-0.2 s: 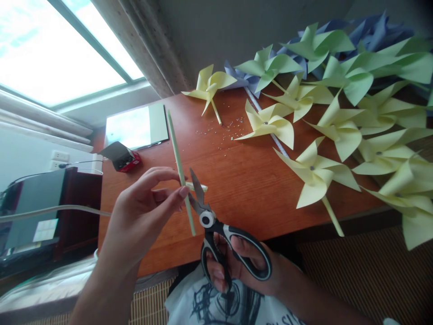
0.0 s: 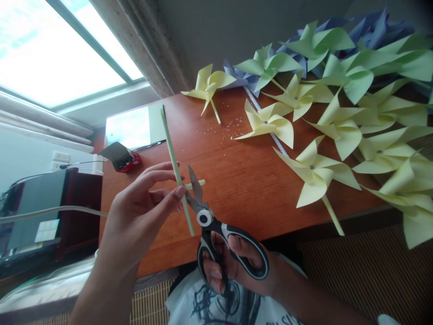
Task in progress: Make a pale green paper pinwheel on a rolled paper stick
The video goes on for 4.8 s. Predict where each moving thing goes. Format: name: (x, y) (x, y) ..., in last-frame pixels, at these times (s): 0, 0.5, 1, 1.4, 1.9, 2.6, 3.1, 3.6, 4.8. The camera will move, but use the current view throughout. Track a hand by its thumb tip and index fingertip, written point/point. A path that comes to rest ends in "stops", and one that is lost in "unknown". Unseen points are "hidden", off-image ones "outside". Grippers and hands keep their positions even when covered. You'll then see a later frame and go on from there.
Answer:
pale green rolled paper stick: (177, 172) (176, 175) (174, 173) (173, 172) (173, 171) (165, 167) stops
black and white scissors: (204, 218) (202, 215) (199, 217) (201, 215) (203, 209) (197, 212) (197, 211) (197, 211) (200, 209)
left hand: (189, 194)/(183, 178) (186, 193)/(184, 178) (186, 193)/(184, 180) (184, 193)/(183, 178) (181, 188)/(181, 173) stops
right hand: (231, 245)/(215, 259) (227, 238)/(213, 257) (222, 245)/(213, 259) (228, 238)/(215, 258) (225, 229)/(212, 247) (214, 240)/(211, 252) (213, 236)/(210, 251) (212, 236)/(210, 249) (216, 236)/(215, 246)

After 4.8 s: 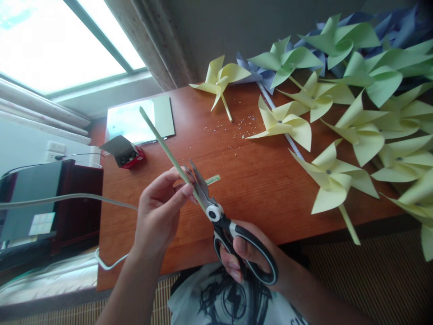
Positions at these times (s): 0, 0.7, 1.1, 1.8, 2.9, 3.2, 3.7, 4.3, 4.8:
pale green rolled paper stick: (177, 165) (173, 164) (173, 163) (170, 165) (171, 162) (169, 161) stops
black and white scissors: (214, 213) (215, 213) (214, 214) (217, 214) (222, 208) (224, 208) (227, 203) stops
small roll of tape: (212, 181) (214, 184) (210, 177) (209, 176) (212, 172) (212, 171) (211, 168) stops
right hand: (235, 245)/(230, 253) (239, 244)/(228, 250) (239, 248)/(229, 252) (244, 245)/(230, 251) (235, 253)/(234, 234) (229, 249)/(238, 230) (236, 231)/(245, 212) (239, 228)/(247, 211) (241, 229)/(249, 210)

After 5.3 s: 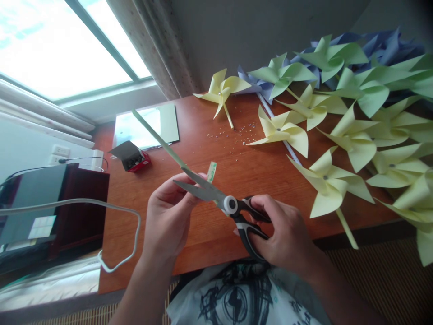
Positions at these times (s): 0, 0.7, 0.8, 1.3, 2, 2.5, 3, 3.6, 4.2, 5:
pale green rolled paper stick: (180, 162) (172, 166) (173, 167) (145, 174) (116, 183) (129, 180) (150, 177) (160, 180) (204, 176) (208, 180)
black and white scissors: (230, 205) (226, 208) (231, 203) (206, 165) (187, 176) (172, 175) stops
small roll of tape: (211, 172) (197, 172) (194, 172) (166, 176) (144, 185) (154, 184) (193, 159) (189, 147) stops
left hand: (203, 187)/(199, 178) (193, 182)/(190, 177) (188, 180)/(186, 175) (159, 182)/(157, 177) (136, 193)/(134, 185) (146, 192)/(147, 183) (159, 184)/(161, 177) (166, 187)/(168, 180) (211, 194)/(213, 182) (210, 193)/(209, 188)
right hand: (241, 227)/(248, 210) (234, 234)/(241, 213) (233, 229)/(241, 209) (216, 191)/(218, 179) (192, 209)/(190, 207) (191, 181)/(175, 174) (198, 157)/(196, 156) (193, 155)/(190, 155) (212, 193)/(215, 192) (206, 195)/(213, 192)

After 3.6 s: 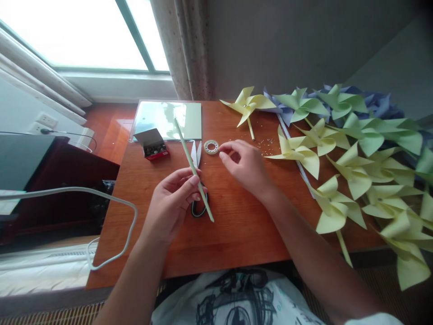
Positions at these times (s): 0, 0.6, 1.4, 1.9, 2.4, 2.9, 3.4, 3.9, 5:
pale green rolled paper stick: (194, 172) (240, 176) (242, 180) (244, 181) (249, 188) (247, 192) stops
left hand: (201, 179)/(200, 173) (245, 194)/(246, 183) (244, 192)/(241, 188) (250, 200)/(243, 194) (252, 200)/(251, 199) (248, 199)/(252, 200) (246, 198)/(253, 203) (245, 197)/(254, 198) (245, 201)/(248, 205)
right hand: (222, 155)/(218, 154) (247, 193)/(247, 192) (241, 193)/(244, 192) (247, 188)/(246, 190) (254, 182)/(250, 181) (252, 182)/(252, 184) (251, 185)/(247, 186) (251, 183)/(254, 190) (255, 183)/(254, 191)

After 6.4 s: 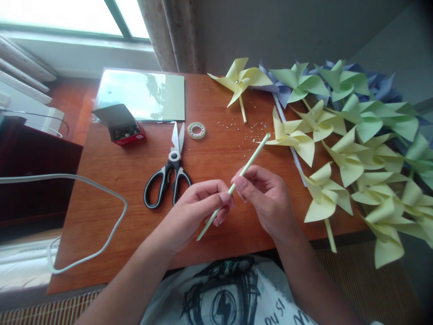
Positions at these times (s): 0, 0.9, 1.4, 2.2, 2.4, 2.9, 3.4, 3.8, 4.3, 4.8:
pale green rolled paper stick: (233, 188) (228, 190) (228, 187) (230, 187) (230, 187) (228, 190) (224, 185) (211, 213) (211, 222) (216, 215)
black and white scissors: (175, 156) (175, 156) (175, 156) (175, 156) (175, 156) (175, 156) (175, 156) (175, 156) (199, 175) (207, 180)
left hand: (234, 195)/(230, 208) (227, 189)/(234, 208) (228, 187)/(236, 203) (238, 193)/(232, 203) (233, 190)/(237, 202) (230, 188)/(241, 203) (226, 190)/(230, 206) (213, 218)/(218, 241) (214, 228)/(216, 246) (222, 225)/(221, 239)
right hand: (233, 181)/(236, 186) (236, 178)/(233, 186) (234, 180)/(231, 183) (236, 182)/(230, 182) (237, 181)/(231, 183) (236, 180)/(234, 185) (227, 180)/(220, 177) (180, 221)/(172, 200) (219, 209)/(219, 204) (229, 212)/(229, 206)

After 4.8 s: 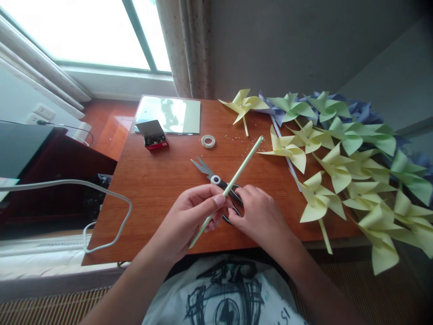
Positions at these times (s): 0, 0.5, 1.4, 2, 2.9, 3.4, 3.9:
pale green rolled paper stick: (226, 192) (221, 186) (233, 191) (237, 193) (234, 186) stops
black and white scissors: (216, 181) (265, 185) (249, 212) (248, 210) (243, 200) (242, 197) (242, 194)
left hand: (230, 197)/(229, 210) (230, 194)/(225, 197) (236, 196)/(234, 204) (237, 200)/(237, 207) (237, 190)/(237, 200) (237, 189)/(234, 199) (229, 202)/(229, 177)
right hand: (233, 207)/(234, 202) (255, 218)/(257, 212) (256, 247)/(257, 234) (254, 245)/(254, 226) (244, 227)/(256, 222) (243, 224)/(254, 216) (244, 217)/(255, 211)

